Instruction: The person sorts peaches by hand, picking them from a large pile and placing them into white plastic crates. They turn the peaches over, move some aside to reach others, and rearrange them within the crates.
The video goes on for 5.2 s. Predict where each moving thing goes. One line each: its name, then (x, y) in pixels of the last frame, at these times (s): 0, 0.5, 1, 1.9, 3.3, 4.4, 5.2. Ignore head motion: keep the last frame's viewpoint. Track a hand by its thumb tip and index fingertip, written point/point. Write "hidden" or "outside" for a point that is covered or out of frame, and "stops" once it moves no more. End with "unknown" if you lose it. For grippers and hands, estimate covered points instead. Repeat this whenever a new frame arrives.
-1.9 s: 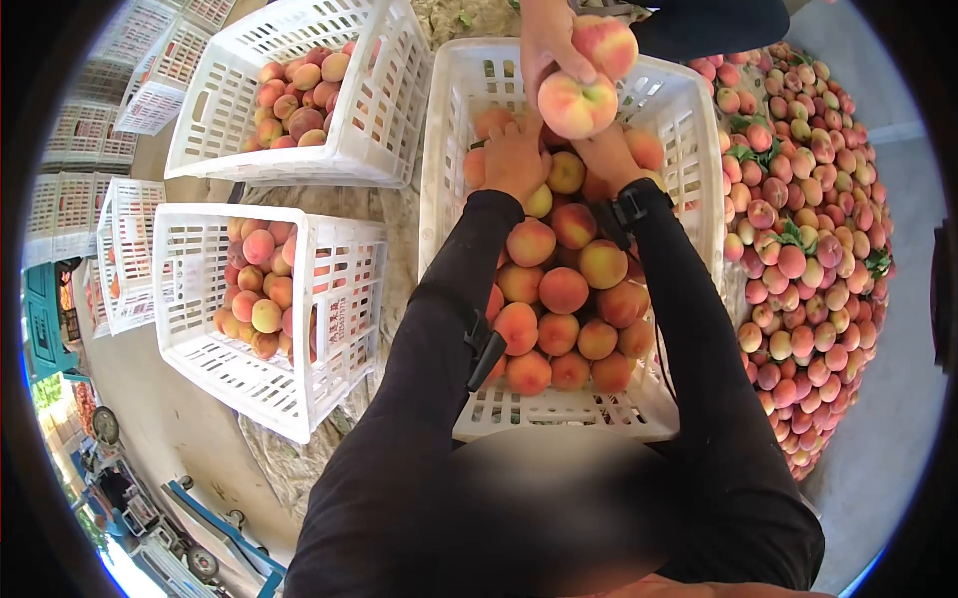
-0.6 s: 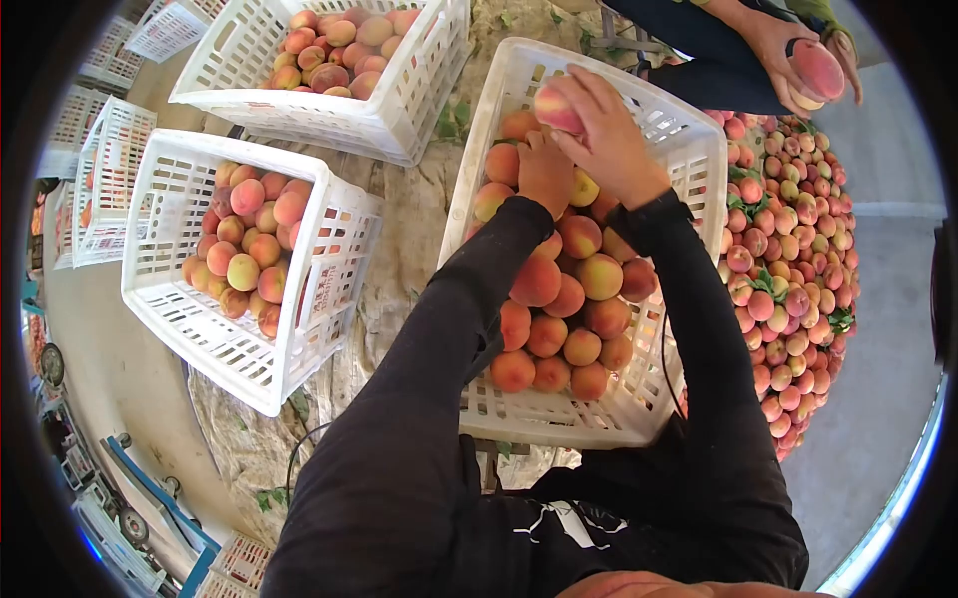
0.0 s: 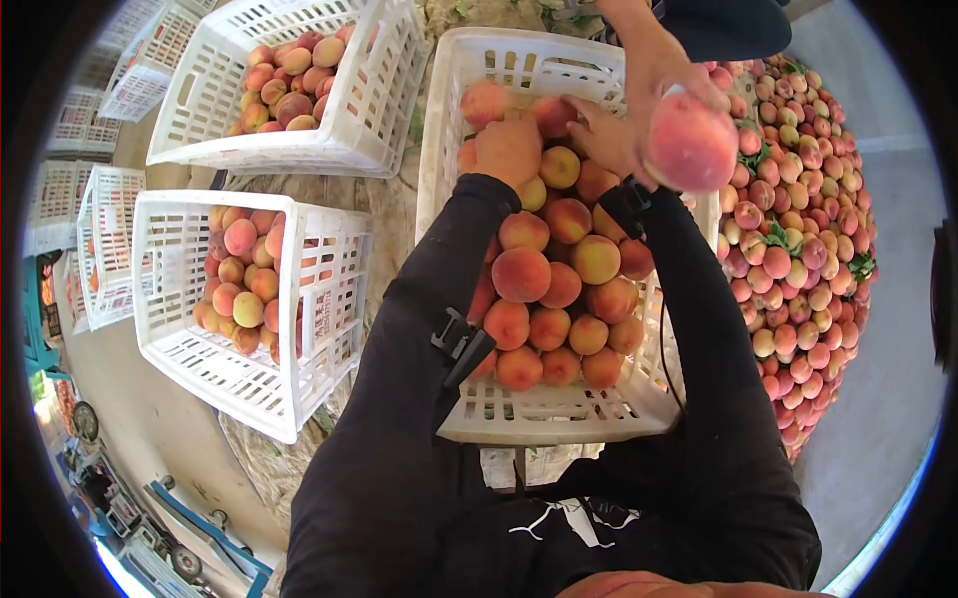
left hand: (529, 139)/(526, 129) (546, 134)/(552, 111) (327, 355)/(315, 316) (518, 398)/(508, 382) (517, 395)/(508, 375) (503, 404)/(488, 386) (511, 407)/(492, 382)
right hand: (571, 120)/(565, 95) (586, 148)/(573, 112) (764, 355)/(776, 307) (560, 375)/(582, 348) (539, 396)/(553, 383) (537, 408)/(549, 390) (544, 409)/(550, 388)

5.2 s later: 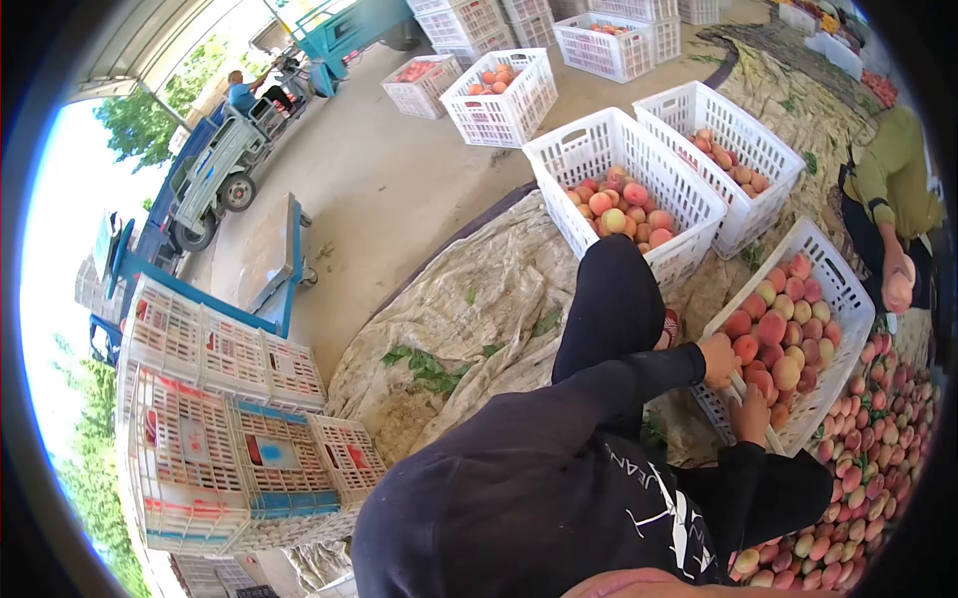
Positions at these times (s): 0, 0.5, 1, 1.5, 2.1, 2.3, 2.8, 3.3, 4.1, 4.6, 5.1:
coral peach with a yellow patch: hidden (763, 323) (763, 323) (731, 336) (728, 335) hidden hidden hidden hidden hidden (724, 333)
red peach: hidden (758, 384) (758, 384) (759, 383) (759, 382) (754, 387) (740, 375) (740, 376) (739, 373) hidden hidden
left hand: (722, 381)/(723, 362) (741, 297)/(740, 280) (742, 306)/(738, 295) (738, 296)/(737, 296) (734, 345)/(740, 338) (729, 349)/(734, 339) (721, 341)/(747, 333) (724, 362)/(736, 339) (726, 342)/(736, 335) (745, 370)/(761, 362) (747, 367)/(757, 362)
right hand: (732, 400)/(747, 386) (790, 418)/(799, 411) (766, 334)/(771, 309) (733, 336)/(738, 320) (765, 380)/(777, 364) (751, 395)/(767, 377) (745, 380)/(760, 370) (741, 378)/(756, 370) (745, 374)/(758, 368) (752, 374)/(759, 370) (761, 369)/(771, 341)

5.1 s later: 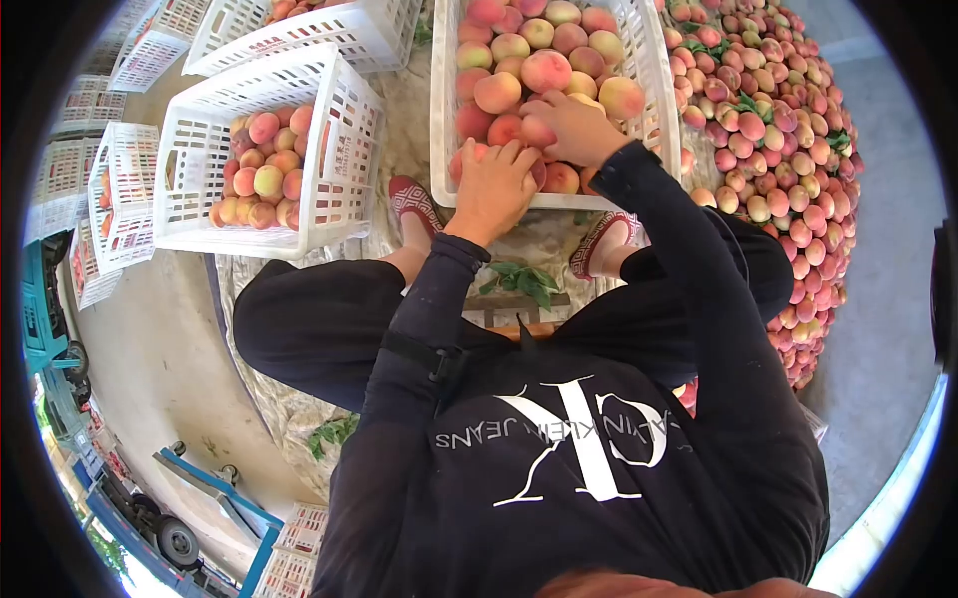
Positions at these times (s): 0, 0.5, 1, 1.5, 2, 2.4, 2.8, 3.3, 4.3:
orange-red peach: (539, 129) (562, 167) (569, 171) (570, 169) (572, 167) hidden hidden hidden (594, 179)
yellow peach: (587, 108) (587, 108) (579, 93) (605, 173) (603, 174) (610, 175) stops
yellow peach with red blush: (621, 97) (621, 97) (621, 97) (621, 97) (621, 97) (621, 97) (614, 98) (607, 134) (621, 135)
left hand: (528, 172)/(535, 154) (547, 172)/(552, 146) (566, 182)/(569, 155) (565, 181)/(570, 156) (573, 181)/(574, 152) (605, 212)/(600, 161) (605, 215)/(597, 163) (602, 214)/(596, 165) (594, 214)/(583, 165)
right hand: (548, 149)/(529, 109) (577, 175)/(567, 142) (578, 130)/(561, 100) (598, 163)/(599, 148) (595, 177)/(613, 153) (609, 161)/(605, 143) (621, 111)/(601, 75) (604, 145)/(597, 111) (631, 159)/(638, 159)

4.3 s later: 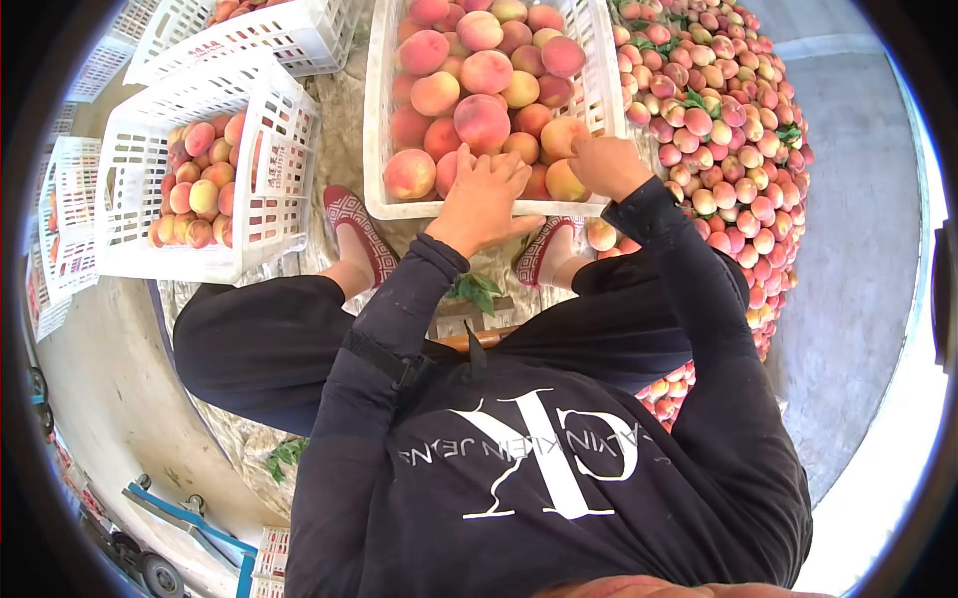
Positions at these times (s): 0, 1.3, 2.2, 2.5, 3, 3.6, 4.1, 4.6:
yellow peach with red blush: (564, 136) (570, 139) (559, 140) (561, 147) (565, 162) stops
large pink peach: (481, 121) (481, 121) (481, 121) (474, 117) (514, 123) (524, 108) (544, 94) (513, 125)
left hand: (536, 219)/(524, 168) (557, 229)/(563, 169) (546, 221)/(564, 170) (547, 218)/(553, 180) (547, 223)/(558, 173) stops
right hand: (574, 160)/(582, 160) (584, 122)/(569, 100) (545, 137)/(549, 132) (468, 145)/(474, 101) (532, 135)/(515, 97) (541, 93)/(528, 79) (558, 63)/(522, 94) (510, 128)/(504, 99)

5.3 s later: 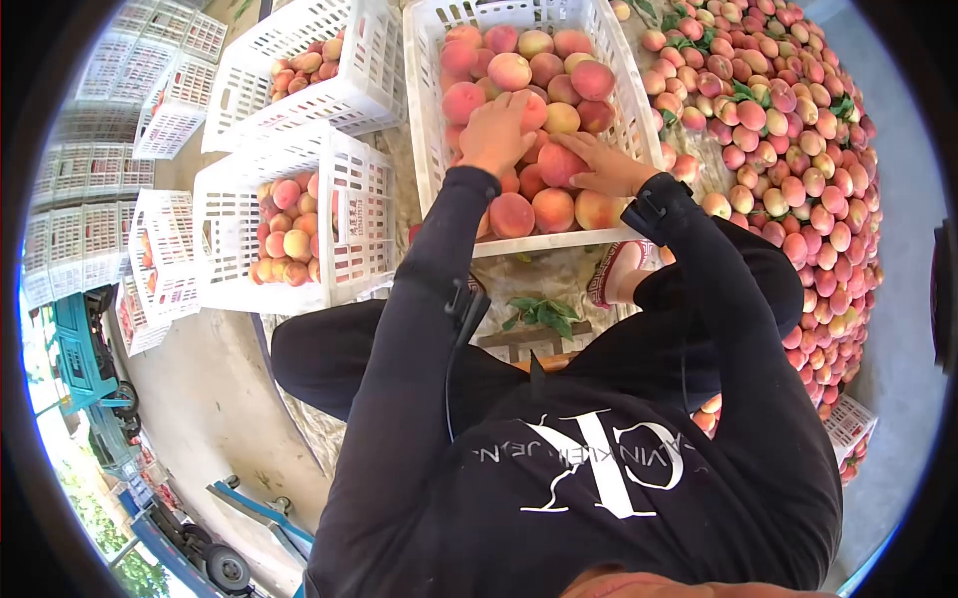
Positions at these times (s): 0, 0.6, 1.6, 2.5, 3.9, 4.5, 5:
coral pink peach: (525, 111) (515, 163) stops
yellow-orange peach: (479, 139) (479, 139) (481, 138) (470, 179) (454, 184) stops
rosy peach: (463, 102) (463, 102) (463, 102) (463, 102) (446, 112) (449, 143) (449, 143)
pale yellow and pink peach: hidden hidden (520, 110) (520, 110) hidden (477, 114) (509, 120)
left hand: (534, 129)/(533, 91) (527, 183)/(509, 135) (490, 165)/(493, 129) (472, 193)/(482, 159) (556, 196)/(544, 148) (553, 200)/(542, 159) (556, 204)/(546, 145)
right hand: (571, 184)/(547, 136) (568, 183)/(553, 134) (548, 187)/(519, 146) (551, 195)/(522, 146) (456, 128)/(443, 92) (459, 128)/(457, 105) (508, 128)/(505, 99)

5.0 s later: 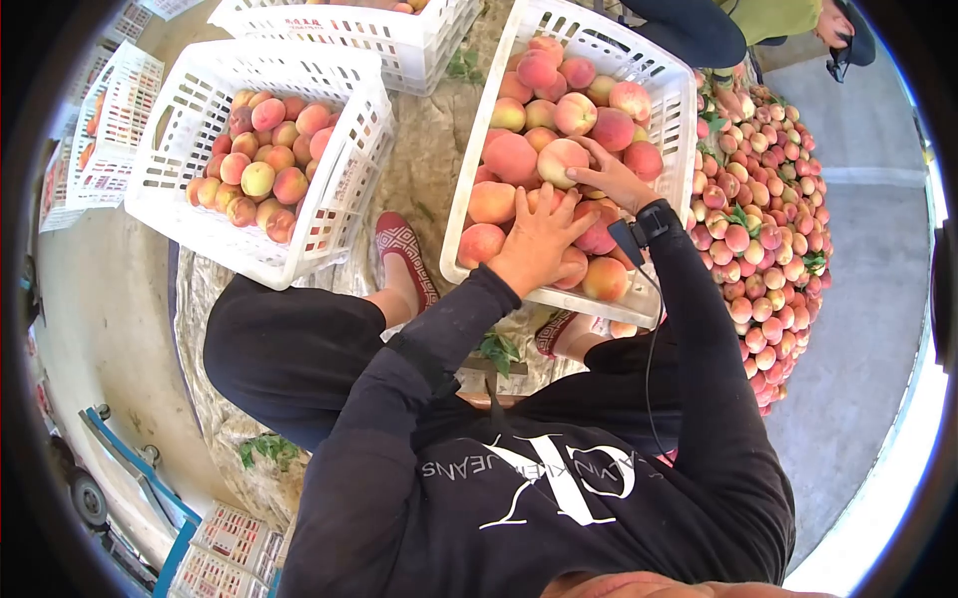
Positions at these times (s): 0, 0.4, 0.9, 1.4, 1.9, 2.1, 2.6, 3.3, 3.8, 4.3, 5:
dark pink peach: (611, 129) (611, 129) (611, 129) (614, 128) (598, 170) (593, 172) (589, 173) (595, 179) (603, 181) (603, 181) hidden
pinkish red peach: (642, 160) (642, 160) (642, 160) (642, 160) (642, 160) (642, 160) (642, 160) (642, 160) (638, 159) (634, 204) (635, 205)
left hand: (574, 263)/(598, 210) (544, 192)/(561, 160) (520, 186)/(540, 149) (575, 214)/(581, 165) (578, 215)/(575, 157) (578, 215)/(573, 154) (576, 215)/(572, 159) (601, 215)/(597, 153) (605, 220)/(613, 170) (605, 222)/(611, 170) (623, 230)/(637, 188)
right hand: (568, 173)/(568, 139) (557, 180)/(572, 139) (565, 185)/(564, 152) (606, 141)/(624, 113) (600, 183)/(603, 139) (594, 174)/(590, 144) (577, 173)/(577, 159) (611, 146)/(590, 142) (636, 165)/(633, 139) (645, 213)/(637, 181) (727, 281)/(722, 239)

